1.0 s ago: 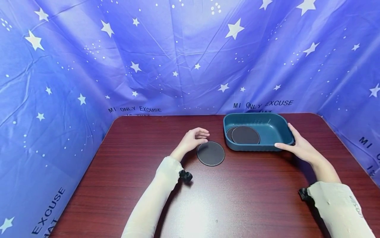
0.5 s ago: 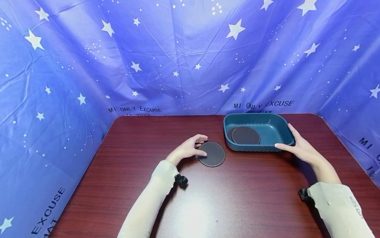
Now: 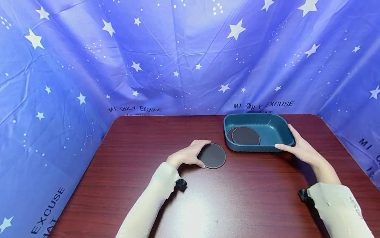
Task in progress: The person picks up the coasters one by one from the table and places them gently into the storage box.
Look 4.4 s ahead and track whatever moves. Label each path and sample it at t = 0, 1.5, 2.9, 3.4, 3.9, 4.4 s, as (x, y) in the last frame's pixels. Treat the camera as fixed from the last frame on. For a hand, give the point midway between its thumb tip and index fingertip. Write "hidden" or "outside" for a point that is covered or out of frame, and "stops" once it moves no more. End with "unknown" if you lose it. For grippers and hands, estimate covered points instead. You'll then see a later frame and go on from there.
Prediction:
round dark gray coaster: (212, 155) (212, 147) (212, 135) (219, 129) (230, 127) hidden
left hand: (211, 155) (208, 144) (206, 131) (213, 125) (223, 123) unknown

